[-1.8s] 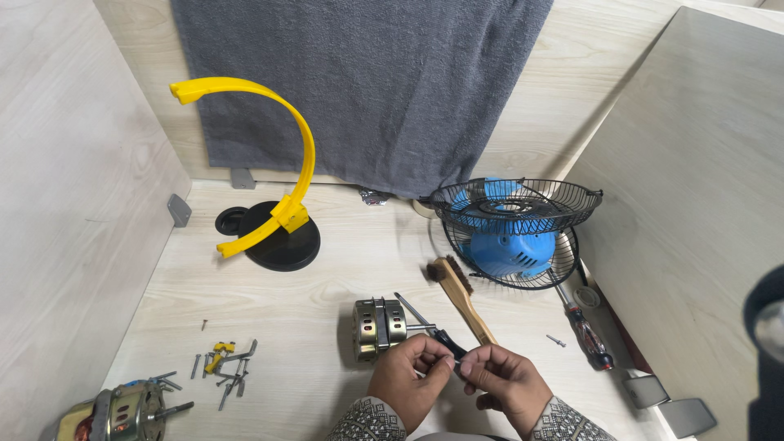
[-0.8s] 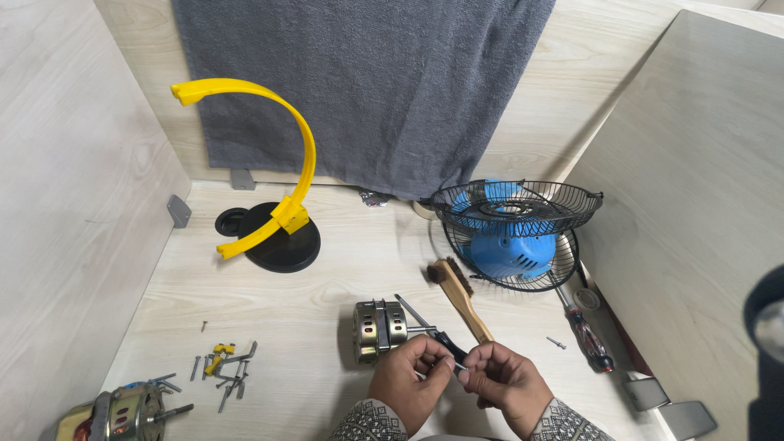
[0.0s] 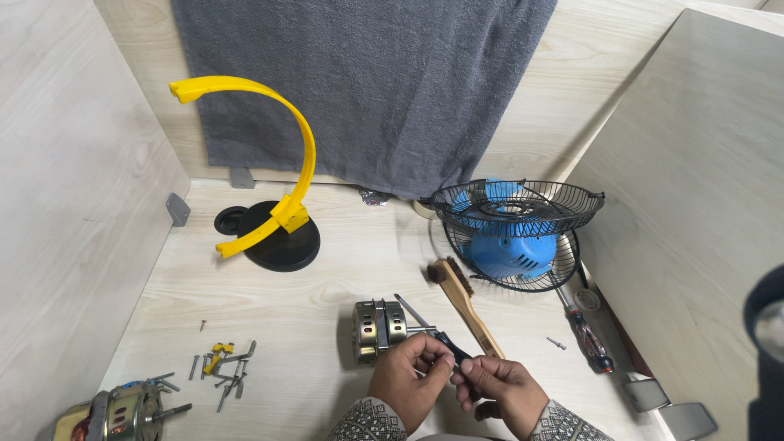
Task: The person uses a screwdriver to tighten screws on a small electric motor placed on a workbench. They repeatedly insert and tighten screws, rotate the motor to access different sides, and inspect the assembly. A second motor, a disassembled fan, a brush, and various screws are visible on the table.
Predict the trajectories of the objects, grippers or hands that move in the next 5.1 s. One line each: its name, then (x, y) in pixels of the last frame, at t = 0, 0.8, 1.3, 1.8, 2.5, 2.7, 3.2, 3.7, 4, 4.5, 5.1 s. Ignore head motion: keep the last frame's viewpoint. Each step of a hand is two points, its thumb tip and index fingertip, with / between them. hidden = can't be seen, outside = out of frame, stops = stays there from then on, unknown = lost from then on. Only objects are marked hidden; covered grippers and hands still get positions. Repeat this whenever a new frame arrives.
small silver electric motor: (380, 328) (380, 328) (380, 328) (380, 328) (380, 328) (380, 328) (380, 328) (380, 328) (380, 328) (380, 328) (364, 332)
thin silver bolt: (457, 365) (460, 364) (461, 365) (458, 365) (461, 368) (461, 367) (456, 370) (457, 364) (458, 361) (421, 341) (398, 334)
left hand: (451, 360)/(447, 361) (451, 360)/(447, 361) (453, 361)/(447, 363) (451, 359)/(447, 360) (453, 361)/(448, 362) (451, 360)/(448, 362) (451, 363)/(446, 364) (410, 325)/(412, 352) (347, 311)/(354, 308) (310, 338)/(340, 340) (376, 374)/(354, 300)
right hand: (469, 363)/(460, 381) (465, 369)/(466, 367) (462, 375)/(466, 371) (464, 372)/(465, 374) (462, 376)/(468, 373) (473, 358)/(460, 379) (465, 380)/(467, 377) (474, 371)/(468, 375) (471, 373)/(466, 375) (431, 352)/(431, 350) (403, 340)/(404, 341)

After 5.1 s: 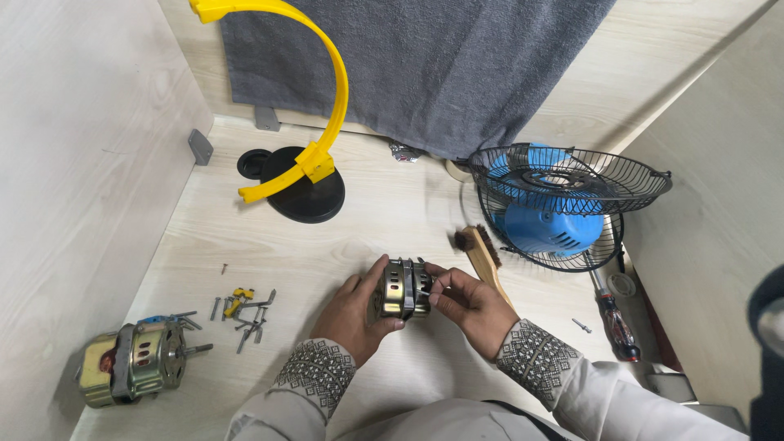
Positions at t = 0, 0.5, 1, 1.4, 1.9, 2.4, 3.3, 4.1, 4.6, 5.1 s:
small silver electric motor: (404, 289) (408, 290) (414, 326) stops
thin silver bolt: (428, 293) (428, 268) (434, 301) (431, 295) (424, 299) (424, 300) (428, 308) (427, 302) stops
left hand: (402, 329)/(384, 253) (413, 299)/(383, 260) (413, 305)/(385, 293) (415, 311)/(397, 288) (417, 313)/(397, 289) (419, 316)/(397, 291) (418, 317)/(398, 290) (349, 265)/(365, 248) (397, 241)/(423, 242) (426, 273)/(430, 263)
right hand: (431, 299)/(432, 300) (436, 268)/(434, 274) (441, 300)/(441, 302) (436, 296)/(439, 301) (434, 299)/(426, 300) (431, 304)/(427, 295) (434, 316)/(434, 294) (434, 307)/(433, 290) (427, 283)/(428, 274) (439, 265)/(432, 272)

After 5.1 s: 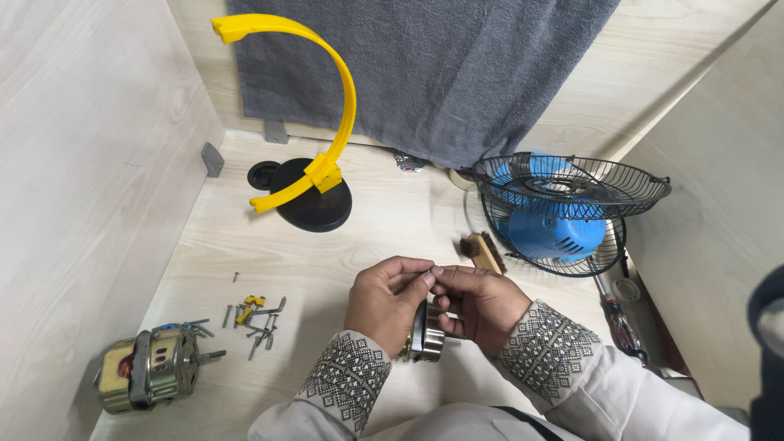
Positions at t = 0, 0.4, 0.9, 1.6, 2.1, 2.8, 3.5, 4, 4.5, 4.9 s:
left hand: (429, 280)/(433, 270) (392, 293)/(392, 288) (400, 302)/(402, 301) (403, 304)/(405, 301) (406, 303)/(406, 303) (400, 304)/(406, 303) (399, 309)/(405, 305) (396, 313)/(397, 298) (400, 315)/(399, 308) (399, 316)/(403, 304)
right hand: (442, 272)/(435, 279) (444, 308)/(444, 305) (428, 324)/(431, 313) stops

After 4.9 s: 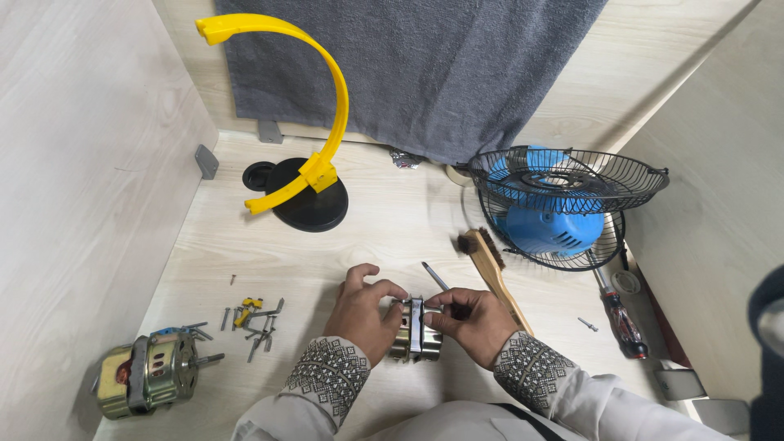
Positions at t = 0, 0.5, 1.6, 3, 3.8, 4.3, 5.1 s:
small silver electric motor: (415, 331) (415, 331) (418, 331) (421, 323) (402, 308) stops
black-handled screwdriver: (436, 278) (436, 278) (436, 278) (465, 307) (494, 346) (485, 344) (483, 339)
left hand: (398, 312)/(401, 299) (400, 313)/(401, 301) (400, 313)/(406, 302) (443, 338)/(403, 286) (415, 326)/(394, 276) (420, 329)/(402, 271) (417, 330)/(402, 276)
right hand: (427, 321)/(428, 313) (426, 322)/(429, 312) (427, 322)/(430, 312) (463, 301)/(462, 296) (505, 378)/(491, 333) (492, 369)/(482, 333) (502, 361)/(495, 346)

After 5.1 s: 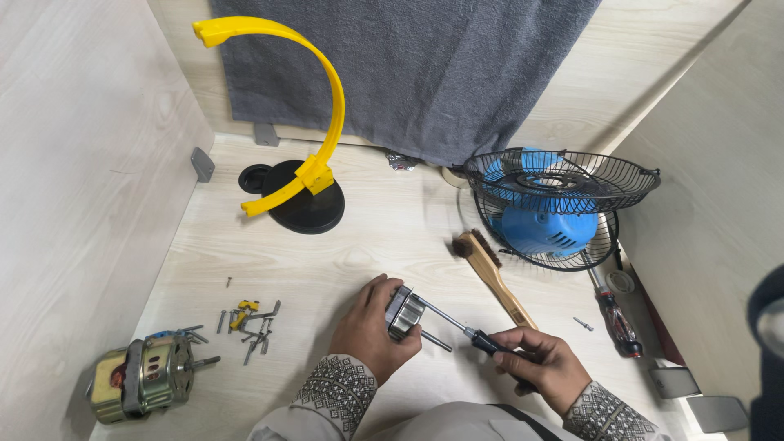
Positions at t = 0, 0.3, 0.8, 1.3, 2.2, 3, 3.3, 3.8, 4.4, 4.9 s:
small silver electric motor: (403, 314) (401, 312) (403, 315) (401, 314) (398, 305) (400, 298) (395, 294) (407, 290) (405, 292) (412, 290)
black-handled screwdriver: (480, 339) (480, 339) (480, 343) (477, 342) (476, 330) (486, 331) (485, 315) stops
left hand: (414, 332)/(398, 279) (413, 330)/(397, 279) (415, 333)/(398, 281) (412, 336)/(395, 281) (406, 325)/(392, 278) (416, 338)/(384, 255) (412, 329)/(372, 259) (431, 312)/(384, 278) (434, 310)/(378, 265) (443, 306)/(384, 263)
right hand: (499, 362)/(492, 347) (499, 352)/(495, 345) (497, 360)/(496, 352) (493, 341)/(489, 355) (490, 340)/(487, 341) (494, 369)/(495, 329) (492, 361)/(482, 316) (491, 363)/(483, 315) (541, 381)/(559, 342) (586, 331)/(584, 320)

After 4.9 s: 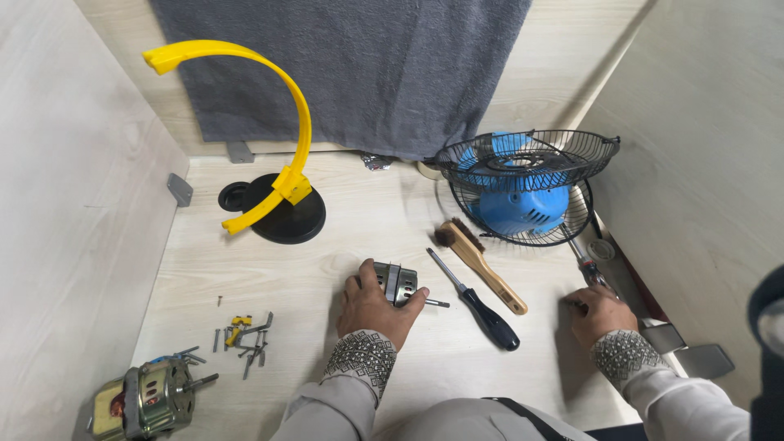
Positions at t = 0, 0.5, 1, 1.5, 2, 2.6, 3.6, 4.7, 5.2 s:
thin silver bolt with nut: (570, 300) (506, 290) (473, 321) (468, 317) (470, 317) (469, 312) (465, 314) (472, 316) (470, 318)
left hand: (426, 296)/(367, 262) (470, 310)/(469, 277) (474, 327)/(468, 316) (469, 324)/(463, 314) (471, 318)/(466, 310) (463, 315)/(462, 309) (460, 317)/(458, 312) (465, 320)/(462, 314) (467, 322)/(463, 317)
right hand: (572, 306)/(569, 296) (510, 303)/(501, 288) (486, 316)/(481, 303) (483, 314)/(475, 320) (482, 308)/(476, 322) (477, 316)/(475, 313) (475, 317)/(473, 314) (484, 304)/(477, 322) (485, 302)/(477, 324)

